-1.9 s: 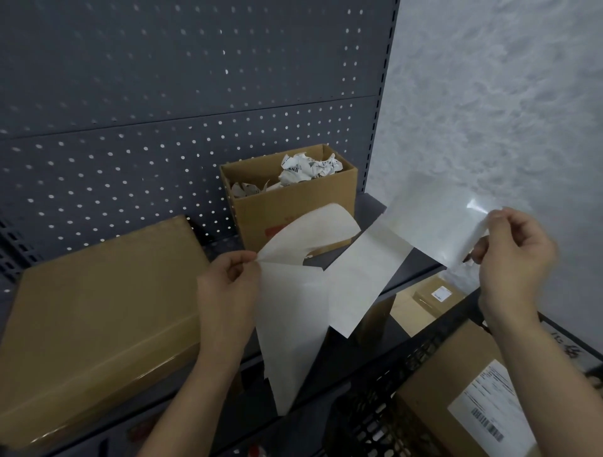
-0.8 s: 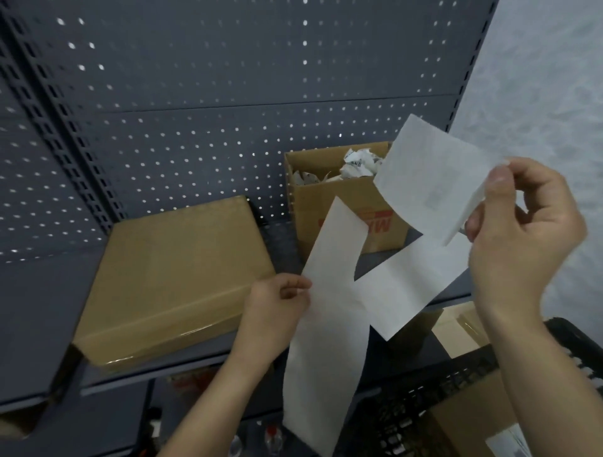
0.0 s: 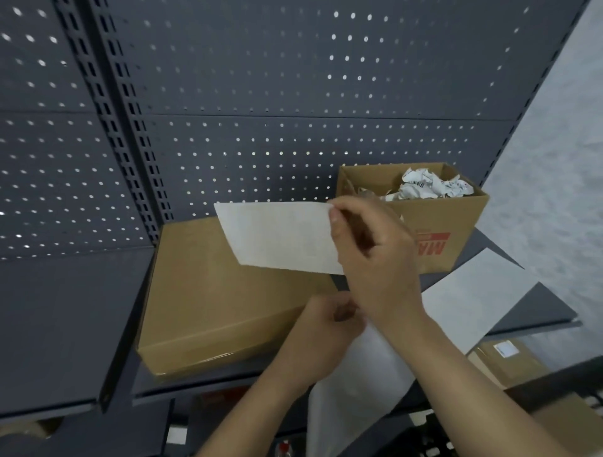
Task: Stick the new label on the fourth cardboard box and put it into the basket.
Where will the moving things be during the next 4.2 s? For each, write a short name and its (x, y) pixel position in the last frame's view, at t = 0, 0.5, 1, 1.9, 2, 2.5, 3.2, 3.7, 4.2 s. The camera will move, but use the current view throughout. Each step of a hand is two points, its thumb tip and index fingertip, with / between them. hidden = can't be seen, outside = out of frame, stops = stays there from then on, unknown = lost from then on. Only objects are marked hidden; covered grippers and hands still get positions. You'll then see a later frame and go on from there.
white shipping label: (283, 236) (315, 216) (347, 232) (320, 206) (315, 206) (279, 197) (252, 194) (254, 199) (247, 198)
glossy white label backing paper: (363, 377) (380, 339) (388, 327) (380, 313) (393, 312) (391, 211) (408, 227) (401, 222) (393, 148)
left hand: (362, 315)/(369, 334) (354, 267)/(375, 275) (361, 269)/(379, 268) (347, 251)/(368, 246) (339, 248)/(355, 244) (304, 240)/(314, 253) (272, 232)/(277, 245) (272, 234)/(283, 243) (263, 233)/(275, 239)
right hand: (336, 211)/(327, 207) (400, 219)/(393, 221) (425, 226)/(418, 223) (408, 262)/(408, 251) (417, 255)/(414, 244) (555, 115)/(564, 107) (383, 178)/(375, 169) (363, 193)/(376, 212) (358, 169)/(359, 170)

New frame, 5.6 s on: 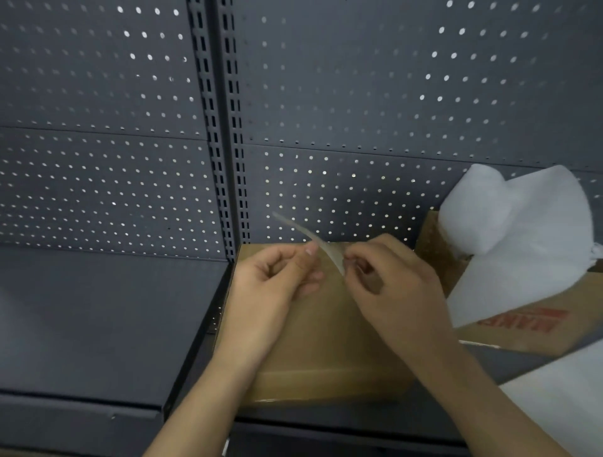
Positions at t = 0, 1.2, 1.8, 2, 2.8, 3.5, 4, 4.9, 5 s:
white shipping label: (316, 240) (313, 277) (316, 275) (314, 279) (313, 286) (314, 291) (313, 298) (308, 298) (308, 298)
left hand: (314, 250)/(321, 256) (286, 260)/(297, 264) (280, 266)/(287, 277) (285, 274)/(285, 283) (293, 299)/(282, 288) (293, 311)/(284, 297) (290, 298)/(277, 282) (299, 280)/(294, 253) (298, 281)/(293, 252)
right hand: (352, 259)/(349, 260) (347, 260)/(339, 269) (343, 269)/(337, 271) (341, 270)/(336, 272) (333, 287)/(338, 279) (331, 299)/(339, 284) (330, 285)/(338, 271) (311, 282)/(310, 254) (306, 279)/(305, 255)

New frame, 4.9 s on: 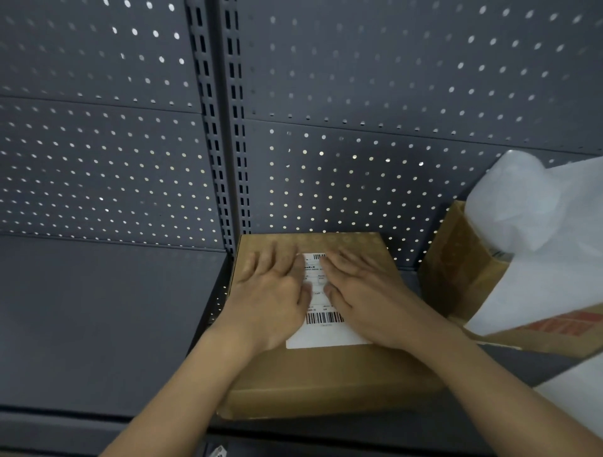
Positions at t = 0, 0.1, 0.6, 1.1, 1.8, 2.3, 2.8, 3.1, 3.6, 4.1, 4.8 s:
flat sealed cardboard box: (325, 330) (325, 330) (325, 330) (325, 330) (325, 330) (329, 325) (334, 326) (310, 349) outside hidden hidden
white shipping label: (318, 297) (318, 297) (318, 297) (318, 297) (318, 297) (321, 293) (321, 296) (326, 312) (355, 410) outside outside
left hand: (310, 278)/(303, 246) (309, 280)/(301, 245) (310, 280)/(303, 248) (313, 302)/(307, 260) (312, 310)/(307, 270) (289, 291)/(253, 255) (290, 297)/(263, 280) (273, 310)/(265, 285) (283, 381)/(286, 323) outside outside
right hand: (324, 281)/(320, 248) (319, 278)/(314, 248) (320, 278)/(316, 246) (330, 301)/(321, 267) (335, 315)/(326, 284) (360, 279)/(385, 238) (375, 287)/(375, 274) (382, 313)/(383, 296) outside/(450, 441) unknown

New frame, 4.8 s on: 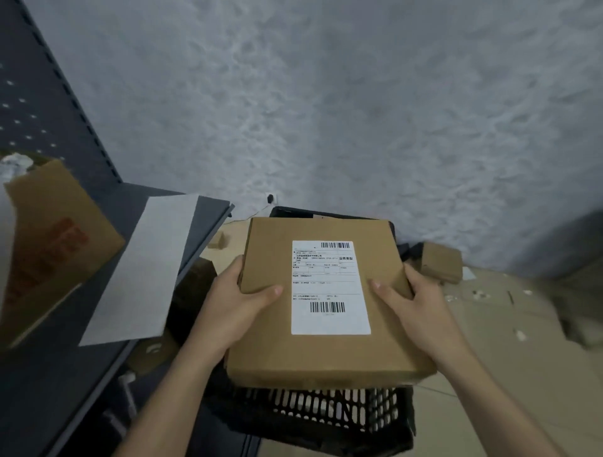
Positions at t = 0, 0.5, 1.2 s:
flat sealed cardboard box: (326, 300) (326, 286) (326, 281)
white shipping label: (328, 286) (327, 278) (327, 273)
left hand: (284, 285)/(272, 258) (292, 268)/(282, 246) (295, 262)/(267, 237)
right hand: (375, 280)/(379, 274) (363, 274)/(377, 275) (367, 267)/(387, 257)

